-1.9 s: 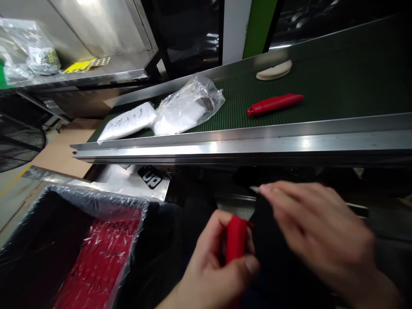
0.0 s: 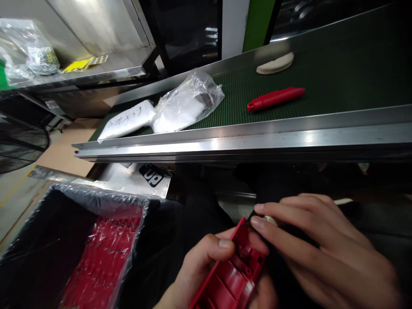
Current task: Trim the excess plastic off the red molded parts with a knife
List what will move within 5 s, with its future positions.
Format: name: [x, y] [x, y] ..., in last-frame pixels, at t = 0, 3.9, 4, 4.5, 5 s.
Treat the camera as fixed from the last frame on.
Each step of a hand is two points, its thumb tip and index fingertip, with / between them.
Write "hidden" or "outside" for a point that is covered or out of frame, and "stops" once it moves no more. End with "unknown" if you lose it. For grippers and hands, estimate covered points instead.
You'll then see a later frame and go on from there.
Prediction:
red molded plastic part: [230, 273] [163, 201] [159, 200] [180, 207] [236, 203]
knife with cream handle: [290, 215] [295, 100] stops
small clear plastic bag: hidden [181, 139] [177, 157] [187, 201] [216, 197]
left hand: [230, 240]/[264, 249] [165, 196]/[171, 191] [164, 195]/[168, 188] [189, 208]/[177, 193] [198, 199]/[195, 200]
right hand: [290, 239]/[255, 228] [172, 142]/[182, 151] [172, 155]/[181, 164] [192, 200]/[192, 198] [255, 225]/[250, 220]

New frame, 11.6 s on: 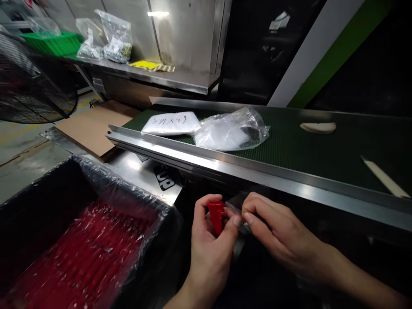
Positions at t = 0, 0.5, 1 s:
red molded plastic part: [216, 216] [247, 244] [281, 241]
small clear plastic bag: [237, 210] [250, 236] [252, 239]
left hand: [239, 217]/[219, 200] [243, 248]/[240, 217] [240, 225]/[236, 227]
right hand: [249, 214]/[250, 224] [263, 249]/[255, 242] unknown

